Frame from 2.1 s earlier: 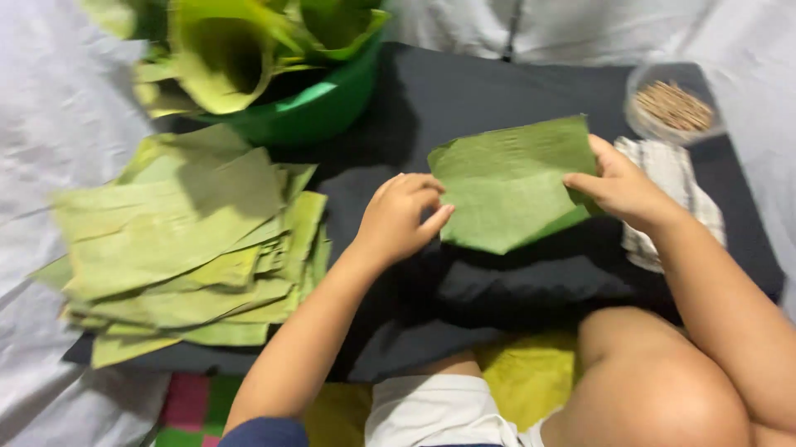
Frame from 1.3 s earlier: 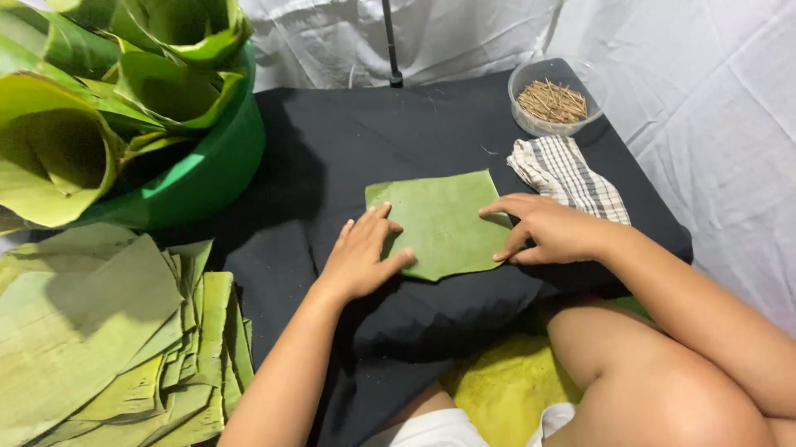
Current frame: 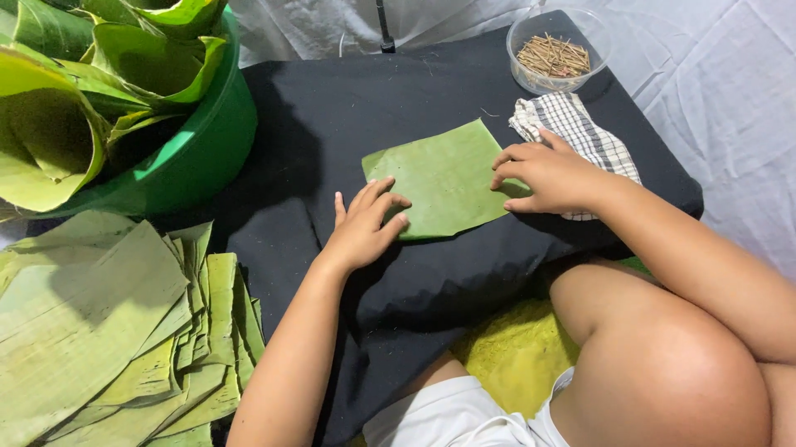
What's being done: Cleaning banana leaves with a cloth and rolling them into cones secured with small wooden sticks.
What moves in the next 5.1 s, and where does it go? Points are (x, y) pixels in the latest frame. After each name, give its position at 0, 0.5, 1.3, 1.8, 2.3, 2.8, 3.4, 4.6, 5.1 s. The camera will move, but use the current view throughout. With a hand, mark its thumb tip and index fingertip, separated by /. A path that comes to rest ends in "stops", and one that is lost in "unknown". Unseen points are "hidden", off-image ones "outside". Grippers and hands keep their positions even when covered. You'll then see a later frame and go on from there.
banana leaf piece: (439, 180) (454, 171) (454, 171) (454, 171) (454, 171) (440, 179) (466, 189) (479, 184) (479, 184)
checkered cloth: (577, 143) (577, 143) (368, 197) (424, 182) (513, 151) (602, 146) (602, 146) (403, 197) (503, 166)
left hand: (404, 217)/(406, 207) (411, 262)/(402, 201) (408, 269)/(378, 206) (425, 262)/(376, 191) (425, 262)/(374, 190) (420, 239)/(417, 220) (396, 214)/(352, 168) (412, 267)/(381, 199) (418, 267)/(378, 190)
right hand: (507, 209)/(501, 187) (508, 204)/(500, 169) (374, 211)/(381, 198) (412, 221)/(407, 165) (518, 168)/(495, 143) (527, 184)/(520, 176) (517, 123)/(531, 96) (381, 226)/(371, 184) (482, 184)/(466, 151)

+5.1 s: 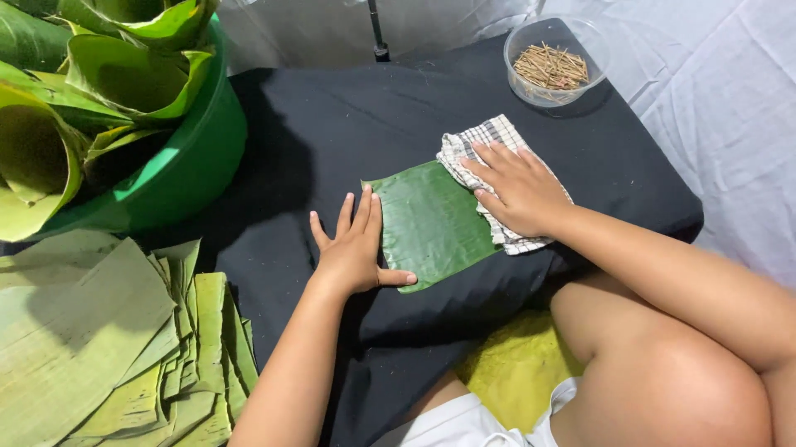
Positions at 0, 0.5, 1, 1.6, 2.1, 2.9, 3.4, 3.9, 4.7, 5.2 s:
banana leaf piece: (433, 223) (416, 228) (491, 183) (491, 183) (491, 183) (491, 183) (491, 183) (491, 183) (491, 183) (433, 186)
checkered cloth: (504, 180) (466, 190) (497, 179) (461, 216) (461, 216) (461, 216) (426, 202) (424, 207) (580, 143) (580, 143)
left hand: (414, 279)/(374, 199) (413, 280)/(374, 197) (416, 280)/(376, 201) (408, 245)/(397, 188) (483, 116)/(474, 100) (485, 149)/(469, 118) (408, 255)/(378, 207) (406, 263)/(382, 239) (408, 271)/(401, 246) (394, 231)/(391, 230)
right hand: (479, 194)/(463, 160) (439, 210)/(424, 170) (487, 174)/(480, 152) (509, 146)/(498, 133) (586, 101)/(577, 92) (605, 104)/(609, 89) (420, 209)/(398, 178) (398, 232)/(376, 192) (523, 209)/(489, 190) (512, 212)/(491, 197)

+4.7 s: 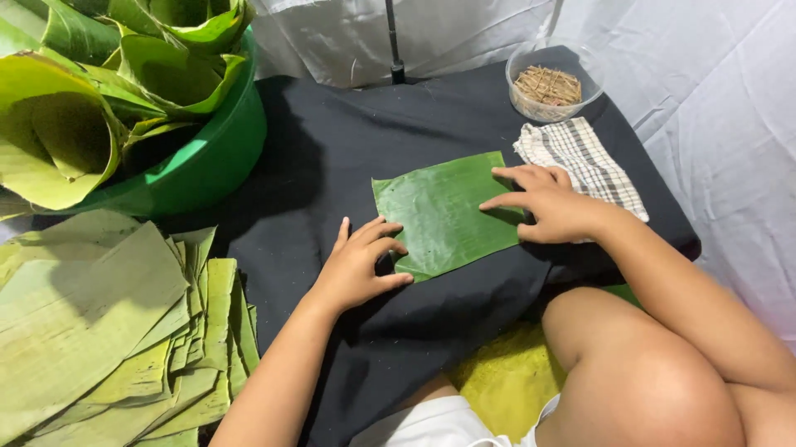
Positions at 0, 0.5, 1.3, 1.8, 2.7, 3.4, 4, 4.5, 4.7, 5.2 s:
banana leaf piece: (448, 215) (436, 198) (425, 227) (425, 227) (425, 227) (425, 234) (383, 243) (369, 237) (379, 238) (389, 223)
checkered cloth: (582, 169) (582, 169) (574, 176) (465, 209) (551, 181) (567, 185) stops
left hand: (406, 281)/(401, 256) (395, 241)/(392, 239) (404, 265)/(396, 233) (420, 285)/(388, 219) (417, 286)/(382, 220) (385, 242)/(379, 222) (371, 217)/(346, 187) (370, 221)/(388, 207) (374, 224)/(393, 210) (368, 227)/(323, 190)
right hand: (523, 228)/(491, 207) (511, 230)/(492, 215) (535, 182)/(550, 148) (460, 188)/(454, 171) (550, 169)/(538, 157) (483, 200)/(490, 160) (469, 167)/(463, 159) (518, 128)/(491, 180) (479, 162)/(475, 176) (436, 216)/(438, 209)

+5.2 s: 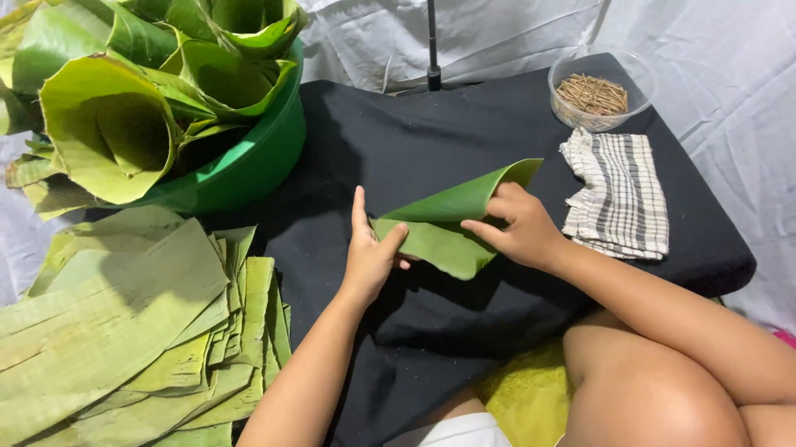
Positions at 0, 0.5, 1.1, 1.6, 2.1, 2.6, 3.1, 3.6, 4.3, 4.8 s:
banana leaf piece: (454, 221) (462, 228) (457, 233) (445, 245) (434, 249) (387, 210) (434, 206) (486, 205) (497, 208) (603, 32)
left hand: (400, 229)/(356, 192) (436, 260)/(442, 206) (450, 273)/(450, 250) (425, 231)/(447, 241) (431, 232)/(452, 243) (401, 211)/(420, 219) (445, 269)/(448, 232) (447, 273)/(447, 236) (440, 258)/(450, 250) (469, 169)/(479, 164)
right hand: (469, 220)/(471, 214) (463, 247)/(468, 248) (478, 265)/(470, 252) (465, 262)/(453, 258) (455, 251)/(447, 241) (408, 283)/(401, 273) (439, 255)/(431, 251) (490, 172)/(508, 136) (495, 199)/(492, 202) (638, 82)/(638, 75)

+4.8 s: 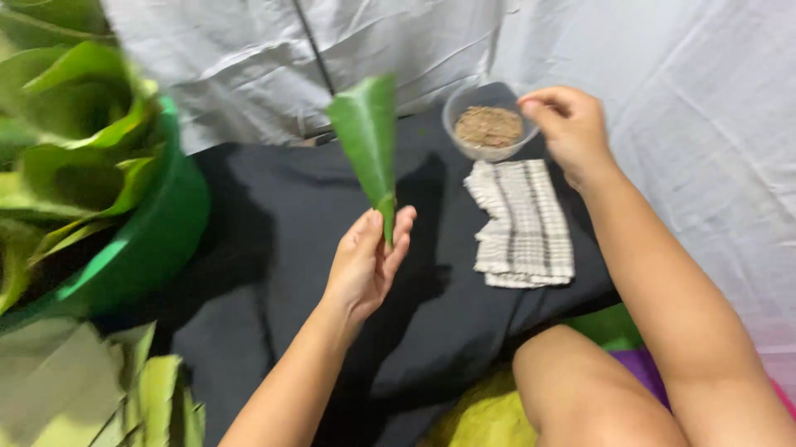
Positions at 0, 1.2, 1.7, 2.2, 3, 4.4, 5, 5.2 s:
banana leaf piece: (372, 147) (429, 130) (425, 131) (425, 132) (426, 134) (429, 118) stops
small wooden stick: hidden hidden hidden hidden (482, 109) (461, 169) stops
left hand: (377, 215)/(390, 205) (446, 184)/(455, 178) (448, 183)/(457, 178) (448, 182)/(451, 174) (451, 182)/(453, 175) stops
right hand: (525, 108)/(524, 101) (507, 161)/(505, 155) (501, 146)/(499, 144) (510, 152)/(506, 145) (501, 130)/(494, 127) (465, 166)/(468, 157) (470, 165)/(468, 164) (467, 169)/(465, 164)

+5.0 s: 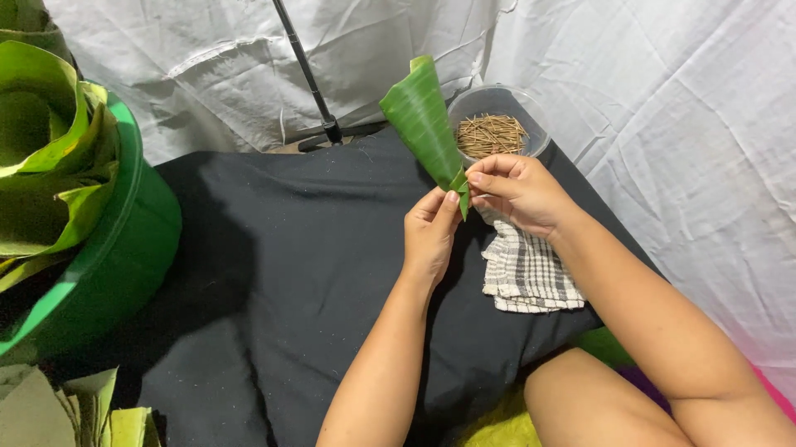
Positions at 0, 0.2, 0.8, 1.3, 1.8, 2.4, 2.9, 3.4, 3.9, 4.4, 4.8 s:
banana leaf piece: (427, 130) (422, 128) (437, 125) (468, 124) (453, 171) (418, 183) (408, 205) (422, 197) outside outside hidden
left hand: (457, 193)/(462, 179) (455, 194)/(460, 182) (459, 197)/(462, 184) (462, 202)/(466, 189) (382, 172)/(390, 156) (341, 181)/(368, 177) (353, 179)/(360, 165) (384, 190)/(381, 179) outside outside outside
right hand: (473, 176)/(470, 174) (470, 180)/(467, 175) (472, 179)/(479, 135) (498, 149)/(523, 109) (488, 176)/(494, 159) (434, 216)/(435, 205) (433, 219)/(463, 178) (470, 209)/(428, 165) outside outside (59, 323)/(31, 329)

